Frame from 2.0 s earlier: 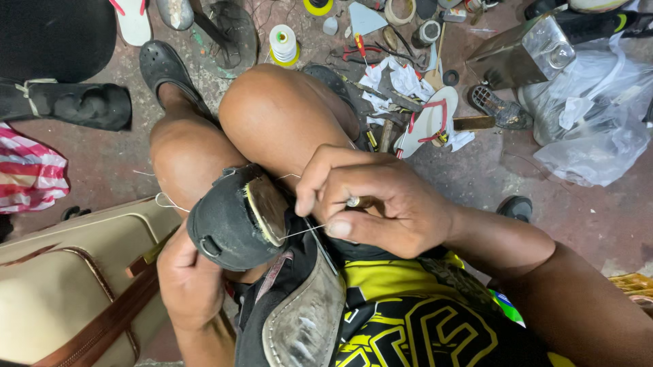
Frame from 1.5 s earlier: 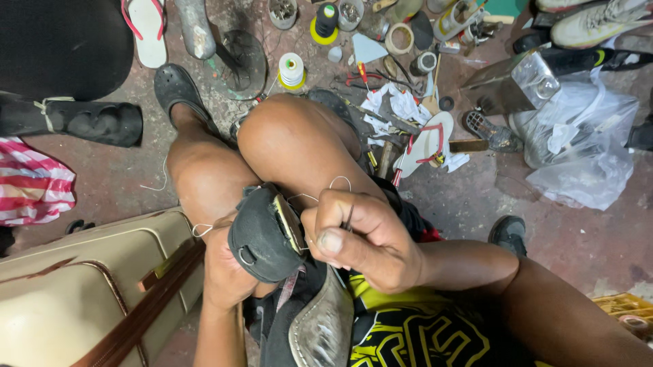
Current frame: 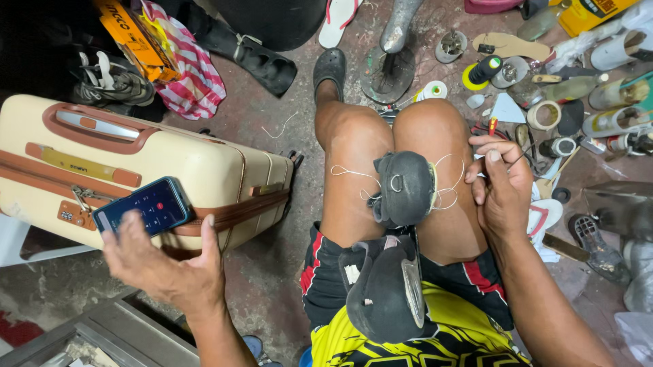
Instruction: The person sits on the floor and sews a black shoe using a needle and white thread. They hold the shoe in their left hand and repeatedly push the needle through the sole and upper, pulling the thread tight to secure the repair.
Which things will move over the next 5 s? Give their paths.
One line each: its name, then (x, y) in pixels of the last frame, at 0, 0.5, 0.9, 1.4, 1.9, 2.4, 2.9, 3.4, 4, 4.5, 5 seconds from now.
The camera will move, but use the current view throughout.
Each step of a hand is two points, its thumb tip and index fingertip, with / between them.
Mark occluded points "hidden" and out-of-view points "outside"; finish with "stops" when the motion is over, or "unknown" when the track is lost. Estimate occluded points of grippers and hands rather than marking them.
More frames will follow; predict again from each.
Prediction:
black split-sole shoe: (396, 245) (396, 245) (396, 245) (396, 245) (396, 245) (396, 245) (396, 245) (396, 245) (394, 239) (392, 233) (399, 229)
brass-handled sewing awl: (484, 175) (485, 173) (485, 173) (483, 171) (486, 168) hidden hidden hidden (455, 228) (442, 222) hidden
smartphone: (143, 212) (143, 212) (147, 203) (147, 217) (124, 219) hidden hidden hidden hidden hidden hidden
left hand: (210, 213)/(127, 211) (206, 216)/(131, 209) (191, 227)/(136, 183) (159, 244)/(125, 184) (149, 247)/(92, 203) (144, 200)/(119, 185) (209, 148)/(200, 127) (258, 190)/(264, 154) (378, 232)/(369, 197) (381, 231)/(372, 198) (389, 230)/(382, 200)
right hand: (495, 152)/(485, 153) (494, 151)/(488, 150) (494, 150)/(488, 148) (489, 150)/(486, 148) (491, 145)/(490, 144) (495, 145)/(495, 144) (467, 150)/(470, 148) (490, 161)/(476, 156) (454, 232)/(445, 217) (439, 227)/(428, 207) (454, 242)/(443, 206)

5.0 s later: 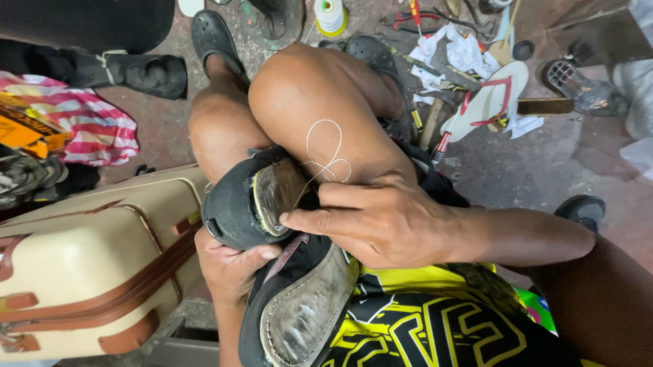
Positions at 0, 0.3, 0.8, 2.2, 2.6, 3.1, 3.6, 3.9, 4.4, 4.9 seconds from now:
brass-handled sewing awl: hidden hidden hidden (341, 208) hidden hidden hidden hidden hidden (372, 167)
white thread: (325, 161) (325, 161) (325, 161) (323, 153) (327, 155) (323, 162) (324, 159) (322, 156) (319, 160) (327, 178)
left hand: (276, 246)/(266, 212) (259, 221)/(268, 207) (293, 205)/(283, 189) (234, 227)/(229, 222) (212, 224)/(223, 223) (262, 232)/(264, 239) (258, 226)/(260, 238) (257, 223)/(260, 234) (253, 225)/(261, 232) (211, 229)/(196, 222)
right hand: (335, 234)/(289, 218) (353, 233)/(311, 211) (366, 227)/(315, 205) (326, 223)/(314, 217) (323, 230)/(312, 223) (335, 237)/(314, 221) (352, 247)/(314, 222) (344, 247)/(313, 223) (313, 234)/(348, 209) (378, 175)/(418, 157)

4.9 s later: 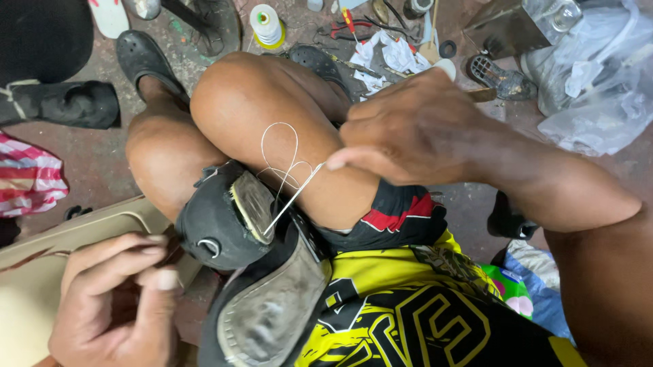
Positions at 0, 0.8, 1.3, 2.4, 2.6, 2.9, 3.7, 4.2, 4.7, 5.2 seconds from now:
brass-handled sewing awl: (332, 163) hidden hidden (293, 203) (296, 203) (345, 214) (363, 198) (368, 202) (373, 205) (377, 209)
white thread: (290, 183) (294, 182) (292, 177) (211, 235) (250, 240) (281, 244) (290, 237) (290, 237) (271, 215) (306, 220)
left hand: (175, 258)/(158, 254) (296, 216)/(272, 210) (310, 214)/(277, 190) (192, 258)/(184, 186) (213, 242)/(204, 188) (295, 281)/(264, 181) (298, 288)/(236, 177) (327, 306)/(215, 164) (334, 326)/(227, 168) (219, 302)/(173, 246)
right hand: (338, 170)/(373, 146) (317, 194)/(350, 172) (310, 191)/(347, 174) (276, 227)/(275, 217) (289, 219)/(283, 221) (331, 246)/(333, 248) (319, 246)/(309, 230) (288, 212)/(282, 191) (416, 77)/(389, 36) (374, 201)/(327, 175)

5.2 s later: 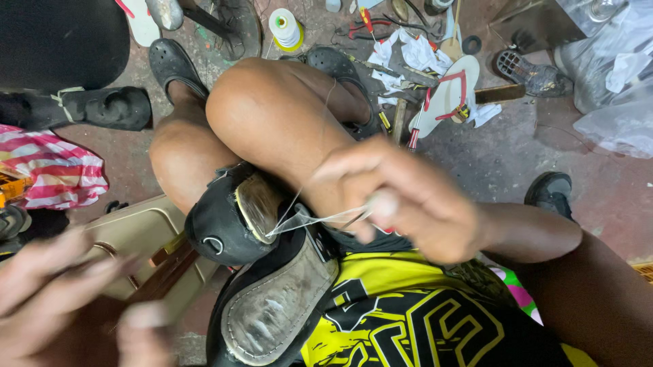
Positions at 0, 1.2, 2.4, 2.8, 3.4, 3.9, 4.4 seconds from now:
black split-sole shoe: (260, 260) (249, 260) (253, 260) (249, 259) (244, 261) (238, 251) (240, 279)
brass-handled sewing awl: (372, 209) (319, 210) (344, 207) (299, 212) (293, 196) (247, 210) (261, 198)
white thread: (301, 219) (283, 218) (283, 218) (276, 226) (258, 238) (239, 231) (257, 243)
left hand: (220, 295)/(178, 239) (203, 238)/(205, 253) (232, 241)/(235, 237) (135, 260)/(174, 258) (240, 235)/(238, 221) (236, 234)/(238, 225) (223, 283)/(232, 228)
right hand: (369, 201)/(324, 174) (294, 267)/(263, 190) (336, 240)/(284, 174) (291, 236)/(292, 220) (277, 220)/(295, 231) (220, 231)/(251, 233) (243, 215)/(249, 221)

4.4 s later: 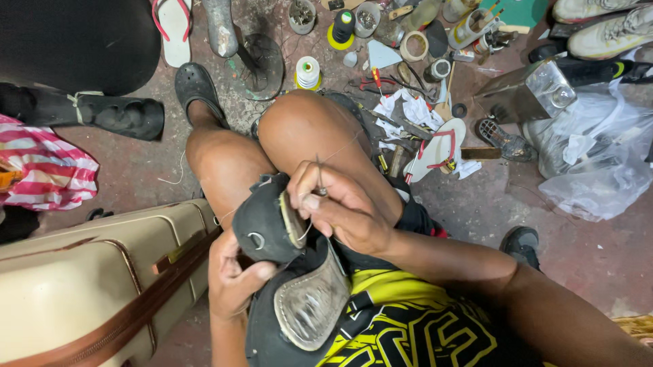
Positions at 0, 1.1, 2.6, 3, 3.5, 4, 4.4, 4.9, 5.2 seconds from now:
black split-sole shoe: (288, 260) (272, 268) (280, 260) (281, 257) (284, 260) (281, 262) (285, 259) (290, 254) (291, 254)
brass-handled sewing awl: (321, 190) (318, 241) hidden hidden hidden hidden hidden hidden (330, 215)
white thread: (306, 230) (222, 209) stops
left hand: (262, 266)/(268, 222) (235, 261)/(242, 214) (231, 216)/(249, 215) (230, 214)/(247, 209) (259, 234)/(266, 209) (246, 228)/(251, 205) (258, 231)/(262, 197) (274, 226)/(274, 188) (276, 223)/(276, 186)
right hand: (306, 200)/(305, 209) (300, 245)/(274, 237) (345, 248)/(299, 224) (339, 241)/(296, 219) (331, 239)/(293, 222) (339, 252)/(292, 228) (339, 241)/(290, 225) (334, 235)/(302, 216) (323, 223)/(303, 218)

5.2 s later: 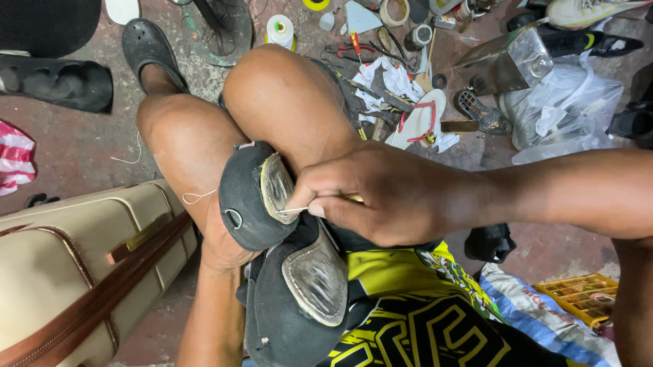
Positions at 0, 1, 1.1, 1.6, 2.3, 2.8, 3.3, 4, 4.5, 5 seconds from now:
black split-sole shoe: (280, 245) (275, 243) (275, 243) (279, 243) (280, 242) (280, 239) (279, 239) (287, 235) stops
brass-handled sewing awl: (329, 202) (301, 207) (298, 207) (306, 202) (319, 194) (305, 199) (308, 203) (354, 186) (359, 183) (351, 189)
left hand: (261, 211)/(258, 167) (255, 206)/(250, 162) (258, 207)/(251, 161) (260, 206)/(254, 157) (266, 205)/(259, 157) (272, 207)/(258, 158) (277, 204)/(271, 178) (292, 200)/(283, 183) (290, 199)/(280, 185) (290, 191)/(281, 176)
right hand: (321, 211)/(296, 206) (323, 214)/(298, 200) (316, 213)/(296, 204) (320, 217)/(301, 206) (301, 214)/(297, 202) (322, 208)/(315, 191) (336, 218)/(318, 199) (336, 197)/(327, 193) (337, 194)/(325, 190) (330, 201)/(330, 190)

